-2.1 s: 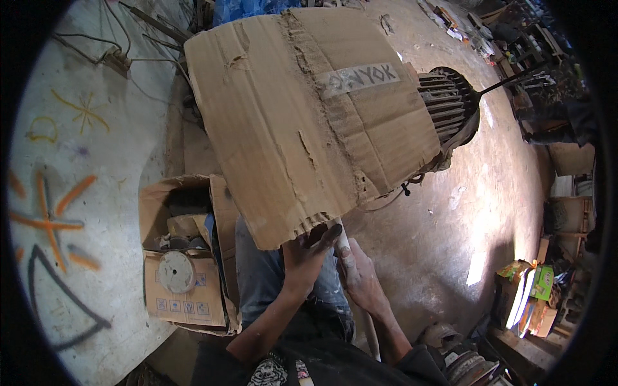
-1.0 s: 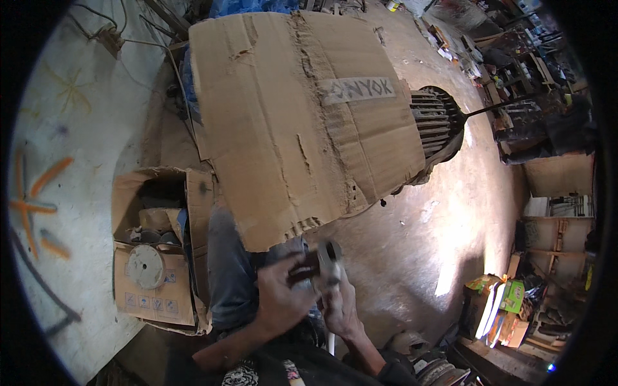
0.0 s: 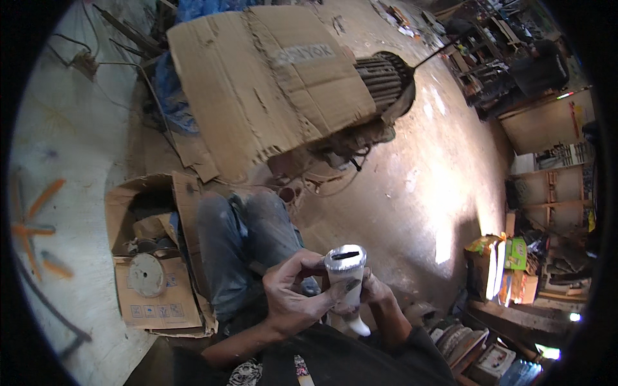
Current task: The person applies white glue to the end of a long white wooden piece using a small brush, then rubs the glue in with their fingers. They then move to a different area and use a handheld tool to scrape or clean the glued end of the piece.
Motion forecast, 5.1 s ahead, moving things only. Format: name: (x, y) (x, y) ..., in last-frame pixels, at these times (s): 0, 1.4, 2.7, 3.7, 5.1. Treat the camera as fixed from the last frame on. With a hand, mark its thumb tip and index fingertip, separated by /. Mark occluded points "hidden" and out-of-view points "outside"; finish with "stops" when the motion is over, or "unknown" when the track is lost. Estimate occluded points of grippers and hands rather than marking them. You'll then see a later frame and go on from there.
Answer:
long white wooden sheath with metal collar: (347, 291) (314, 245) (367, 290) (372, 283) (362, 294)
left hand: (348, 284)/(333, 266) (296, 200)/(292, 197) (362, 296)/(353, 273) (377, 267)/(362, 258) (358, 304)/(355, 275)
right hand: (370, 277)/(320, 280) (301, 212)/(297, 222) (367, 300)/(337, 282) (364, 269)/(345, 254) (350, 315)/(339, 264)

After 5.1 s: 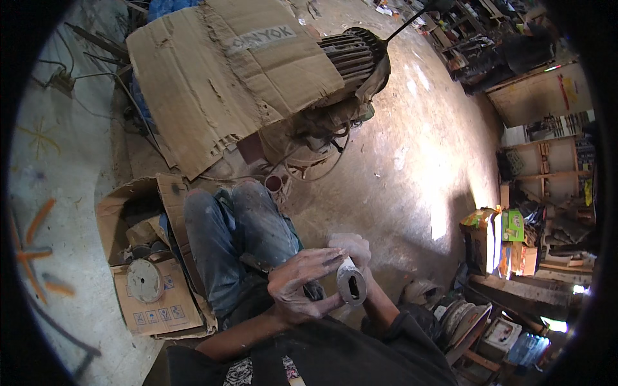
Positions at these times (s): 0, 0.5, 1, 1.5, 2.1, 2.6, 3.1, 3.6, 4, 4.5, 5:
long white wooden sheath with metal collar: (350, 280) (342, 269) (353, 247) (347, 246) (288, 227) (289, 231) (292, 235) (293, 237) (292, 237) (314, 262) (306, 248)
left hand: (346, 291)/(339, 261) (348, 280)/(327, 249) (339, 216)/(326, 205) (329, 211)/(318, 202) (274, 188)/(270, 187) (272, 185)/(266, 184) (270, 186)/(264, 184) (270, 189)/(265, 186) (268, 186)/(264, 185) (314, 271)/(294, 243) (302, 242)/(285, 225)
right hand: (340, 302)/(325, 250) (332, 283)/(313, 251) (373, 206)/(331, 246) (362, 204)/(326, 241) (282, 199)/(278, 215) (281, 198)/(277, 217) (280, 196)/(277, 215) (279, 198)/(279, 213) (278, 197)/(277, 211) (304, 276)/(290, 247) (302, 249)/(294, 238)

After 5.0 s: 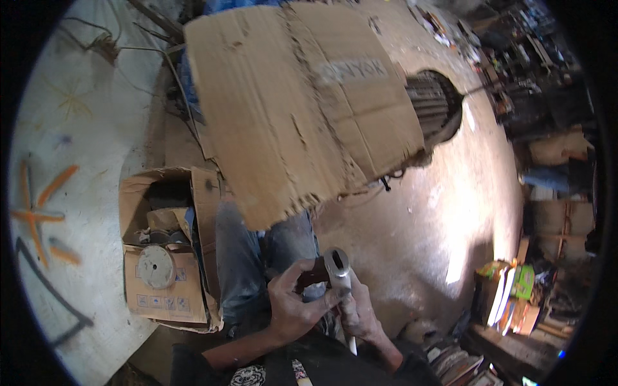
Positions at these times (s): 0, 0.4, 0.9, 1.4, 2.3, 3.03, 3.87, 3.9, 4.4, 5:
long white wooden sheath with metal collar: (342, 291) (325, 272) (323, 271) (320, 273) (347, 302) (333, 270) (333, 278) (333, 278) (347, 284) (365, 280)
left hand: (341, 288)/(327, 267) (320, 229)/(316, 224) (320, 224)/(303, 211) (310, 222)/(304, 219) (347, 304)/(330, 280) (313, 220)/(310, 216) (310, 217)/(308, 215) (310, 217)/(308, 215) (342, 270)/(333, 252) (367, 247)/(364, 242)
right hand: (339, 293)/(328, 275) (325, 241)/(315, 249) (324, 232)/(313, 242) (316, 239)/(313, 237) (351, 307)/(325, 286) (325, 232)/(318, 240) (321, 232)/(317, 241) (321, 231)/(316, 241) (344, 270)/(330, 258) (369, 268)/(364, 268)

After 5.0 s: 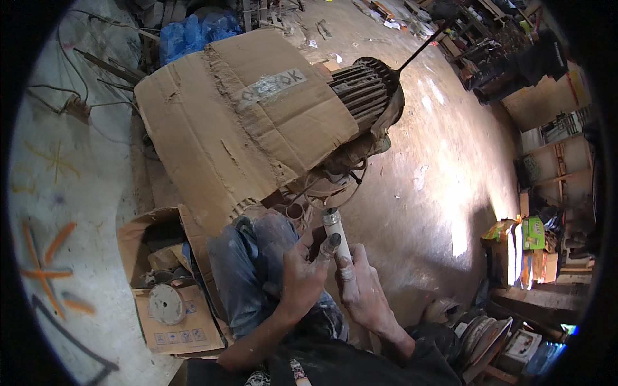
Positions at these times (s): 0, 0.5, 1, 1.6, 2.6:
long white wooden sheath with metal collar: (345, 270) (350, 281) (387, 307) (363, 291) (338, 301)
left hand: (335, 239)/(335, 235) (342, 241)/(340, 236) (379, 331)/(395, 290) (370, 309)/(371, 280) (344, 302)/(323, 267)
right hand: (344, 258)/(344, 260) (366, 245)/(329, 257) (366, 303)/(344, 284) (371, 179)/(371, 170) (343, 263)/(326, 263)

